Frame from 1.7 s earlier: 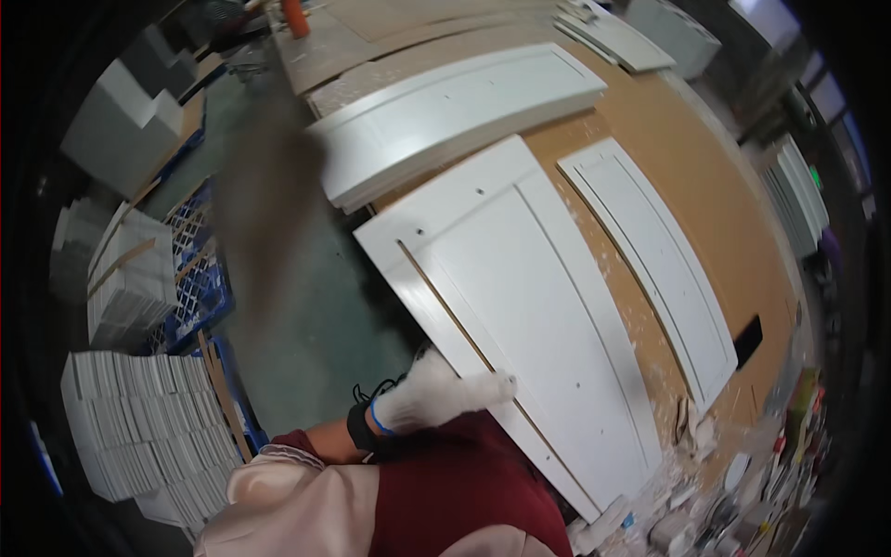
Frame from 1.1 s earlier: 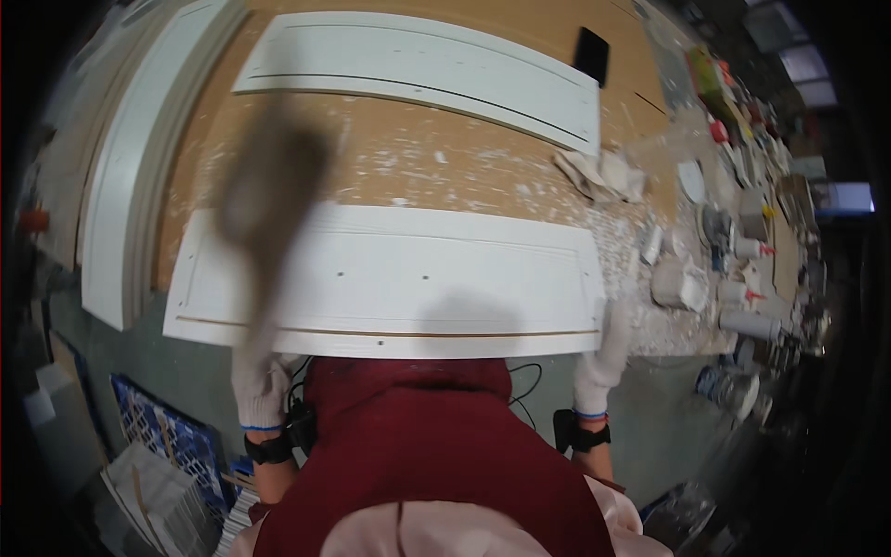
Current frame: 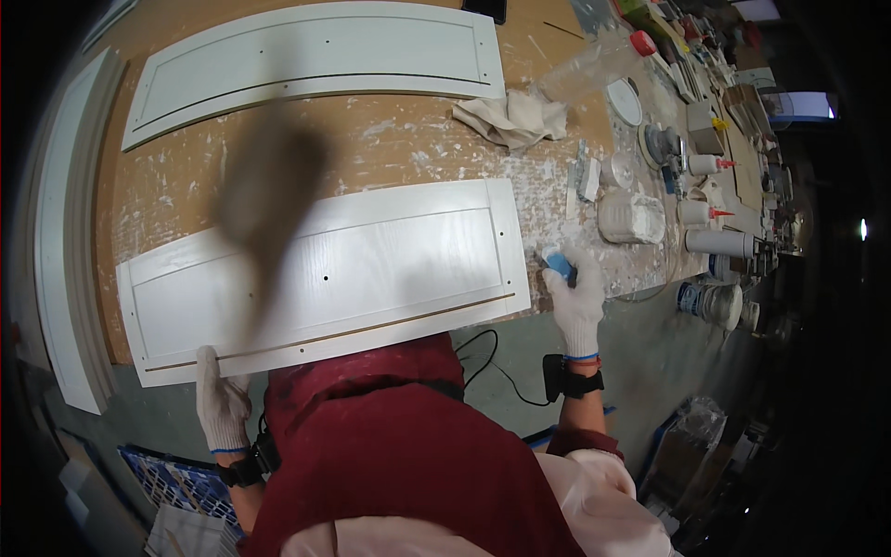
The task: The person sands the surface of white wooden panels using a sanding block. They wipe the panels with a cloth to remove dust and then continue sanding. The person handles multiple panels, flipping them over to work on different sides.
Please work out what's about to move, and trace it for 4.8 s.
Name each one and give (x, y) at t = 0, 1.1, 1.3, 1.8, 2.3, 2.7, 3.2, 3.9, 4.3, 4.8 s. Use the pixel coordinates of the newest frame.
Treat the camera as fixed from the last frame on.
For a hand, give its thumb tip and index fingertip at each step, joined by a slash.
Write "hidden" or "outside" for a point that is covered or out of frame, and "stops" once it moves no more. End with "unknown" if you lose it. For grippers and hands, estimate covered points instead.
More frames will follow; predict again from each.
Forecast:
white wooden panel: (301, 283) (301, 282) (301, 280) (304, 279) (304, 280) (304, 278) (289, 280) (242, 285) (246, 277) (258, 272)
small blue sanding block: (557, 263) (516, 298) (519, 289) (507, 286) (495, 285) (460, 289) (487, 288) (186, 330) (179, 327) (180, 345)
left hand: (205, 351)/(213, 337) (209, 353)/(216, 338) (214, 355)/(213, 340) (210, 353)/(213, 340) (210, 350)/(215, 337) (212, 349)/(221, 335) (216, 342)/(232, 325) (242, 336)/(267, 354) (255, 343)/(267, 355) (269, 345)/(270, 339)
right hand: (548, 275)/(565, 249) (522, 310)/(519, 294) (522, 300)/(521, 282) (516, 301)/(512, 273) (503, 300)/(497, 277) (471, 298)/(462, 281) (490, 301)/(485, 276) (186, 350)/(178, 314) (178, 342)/(176, 320) (177, 357)/(177, 336)

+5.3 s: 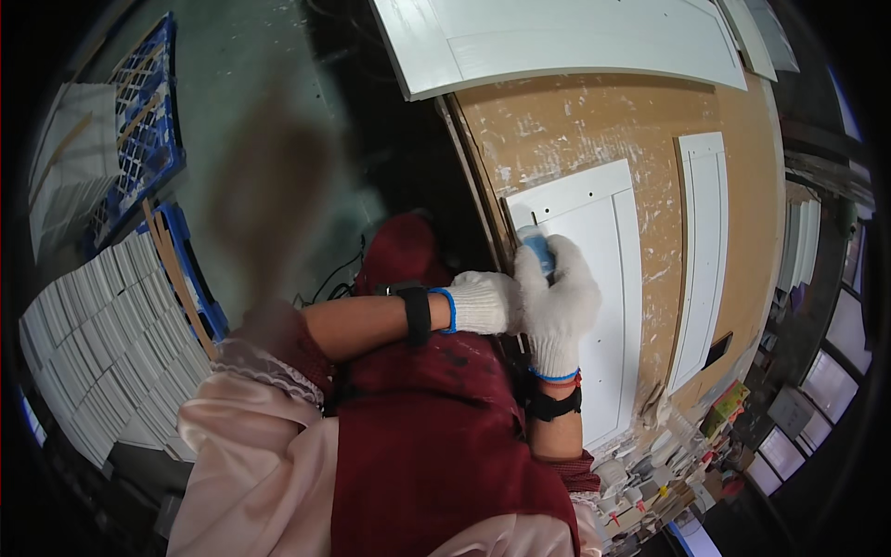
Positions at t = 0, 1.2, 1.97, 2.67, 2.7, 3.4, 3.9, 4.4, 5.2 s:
small blue sanding block: (536, 249) (558, 270) (634, 339) (623, 167) (625, 167) (617, 172) (484, 212) (637, 183) (641, 187)
left hand: (515, 321)/(511, 315) (523, 349)/(519, 339) (541, 354)/(560, 353) (551, 360)/(568, 359) (552, 360)/(568, 359) (555, 359)/(567, 358) (535, 362)/(557, 353) (550, 361)/(557, 357) (547, 359)/(554, 356)
right hand: (527, 248)/(543, 244) (543, 278)/(571, 258) (629, 343)/(643, 325) (621, 167)/(627, 149) (622, 168)/(627, 149) (605, 176)/(614, 157) (495, 224)/(494, 211) (630, 187)/(643, 169) (636, 185)/(642, 173)

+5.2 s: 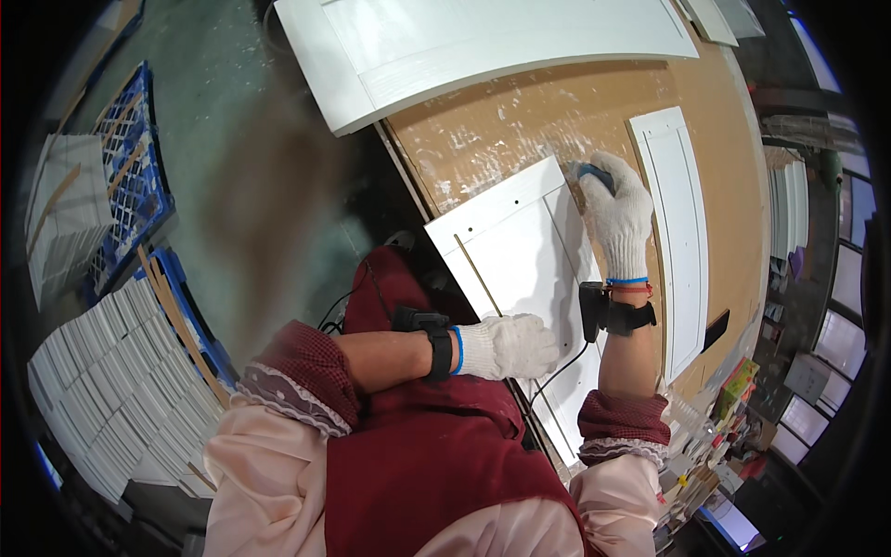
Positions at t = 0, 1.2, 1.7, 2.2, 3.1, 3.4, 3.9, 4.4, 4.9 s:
white wooden panel: (554, 317) (568, 347) (584, 372) (631, 324) (585, 319) (569, 316) stops
small blue sanding block: (592, 175) (649, 398) (588, 496) (650, 430) (604, 429) (622, 422) stops
left hand: (526, 362)/(533, 359) (528, 359)/(538, 356) (529, 365)/(568, 363) (634, 219)/(626, 192) (526, 373)/(571, 369) (513, 370)/(556, 367) (506, 374)/(550, 364) stops
right hand: (585, 174)/(591, 160) (649, 399)/(653, 388) (586, 497)/(593, 490) (647, 437)/(652, 421) (598, 431)/(610, 423) (617, 426)/(628, 418) (616, 420)/(628, 410) stops

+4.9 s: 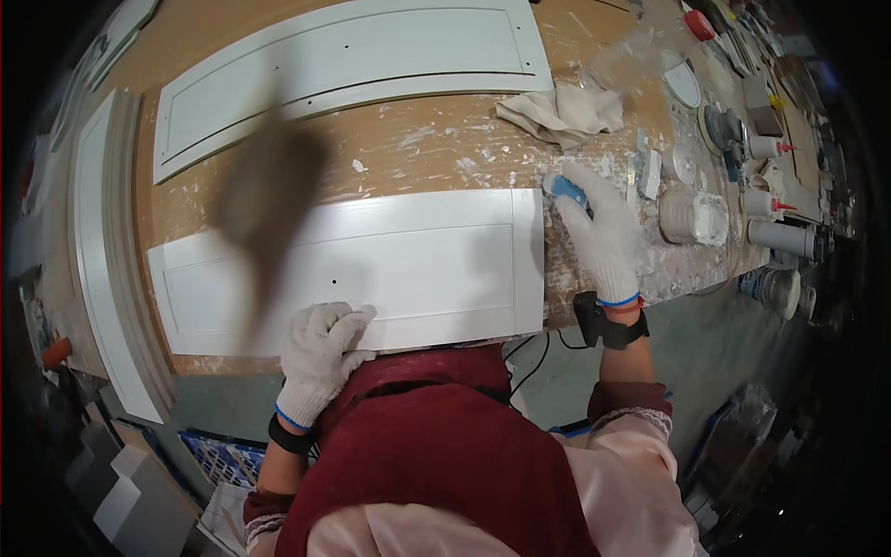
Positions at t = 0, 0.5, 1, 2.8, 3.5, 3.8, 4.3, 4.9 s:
small blue sanding block: (565, 189) (560, 194) (546, 222) (524, 190) (527, 260) (533, 240) (532, 251) (533, 263)
right hand: (563, 200)/(564, 167) (564, 204)/(564, 173) (549, 236)/(550, 201) (527, 197)/(528, 181) (527, 268)/(525, 243) (532, 250)/(529, 224) (532, 262)/(529, 239) (535, 274)/(528, 248)

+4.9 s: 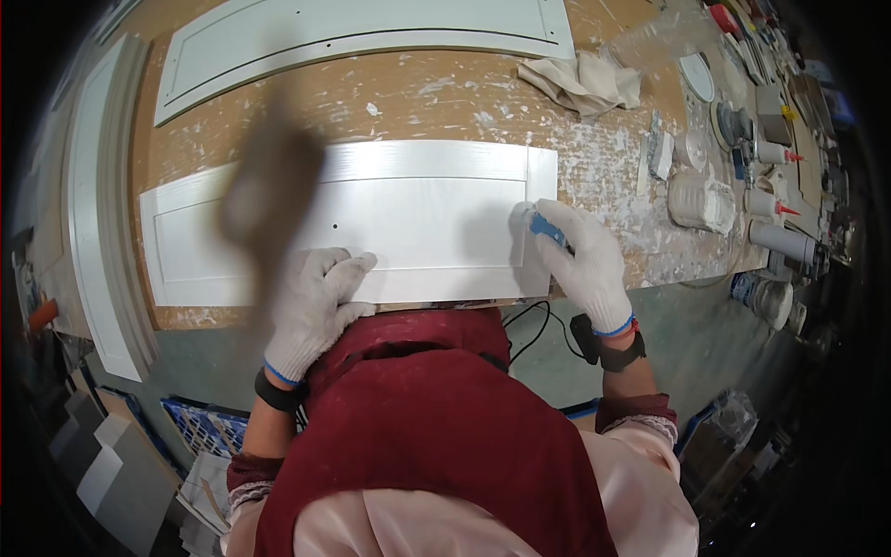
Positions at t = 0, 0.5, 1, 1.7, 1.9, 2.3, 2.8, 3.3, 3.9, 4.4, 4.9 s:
white wooden panel: (319, 226) (317, 226) (318, 225) (316, 225) (317, 225) (333, 218) (313, 225) (252, 249) (194, 277) (178, 286) (175, 294)
small blue sanding block: (544, 227) (540, 289) (536, 295) (530, 321) (536, 320) (515, 293) (442, 283) (235, 318) (205, 303) (207, 335) (207, 325)
left hand: (370, 315)/(368, 261) (370, 315)/(368, 261) (376, 312)/(362, 259) (373, 313)/(368, 260) (373, 311)/(370, 261) (405, 286)/(403, 235) (196, 326)/(177, 315) (192, 306)/(193, 306) (185, 311)/(187, 315) (178, 310)/(184, 315) (173, 311)/(182, 310)
right hand: (546, 238)/(540, 211) (541, 292)/(534, 270) (538, 301)/(532, 280) (530, 323)/(525, 306) (532, 330)/(530, 306) (518, 307)/(521, 269) (439, 305)/(437, 255) (240, 334)/(224, 296) (210, 315)/(194, 285) (213, 343)/(195, 316) (217, 337)/(195, 310)

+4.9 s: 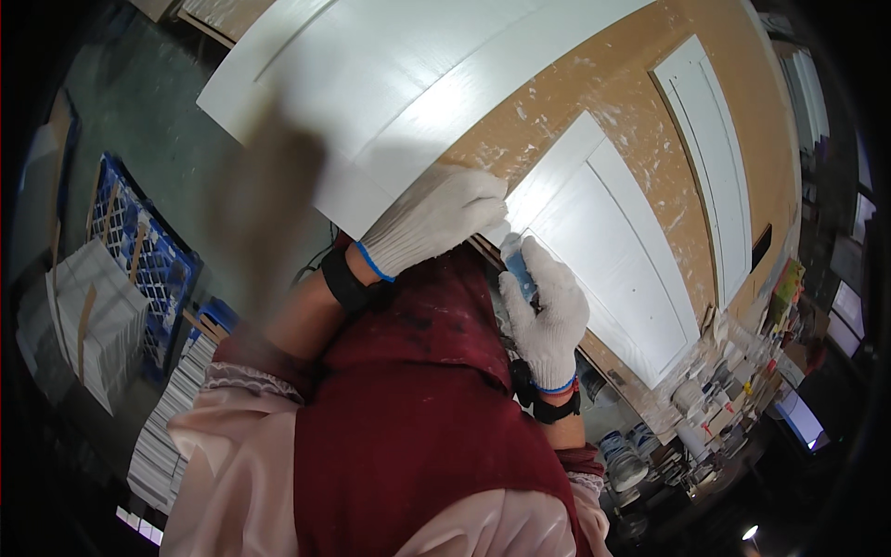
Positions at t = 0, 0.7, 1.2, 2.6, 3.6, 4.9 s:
small blue sanding block: (518, 265) (512, 277) (491, 257) (603, 175) (607, 163) (623, 253)
left hand: (505, 210)/(488, 206) (498, 206)/(480, 209) (493, 213)/(489, 209) (510, 218)/(480, 213) (511, 217)/(485, 211) (484, 195)/(472, 150)
right hand: (504, 279)/(521, 237) (500, 288)/(510, 244) (479, 266)/(489, 222) (591, 183)/(608, 156) (606, 160)/(615, 138) (620, 256)/(633, 237)

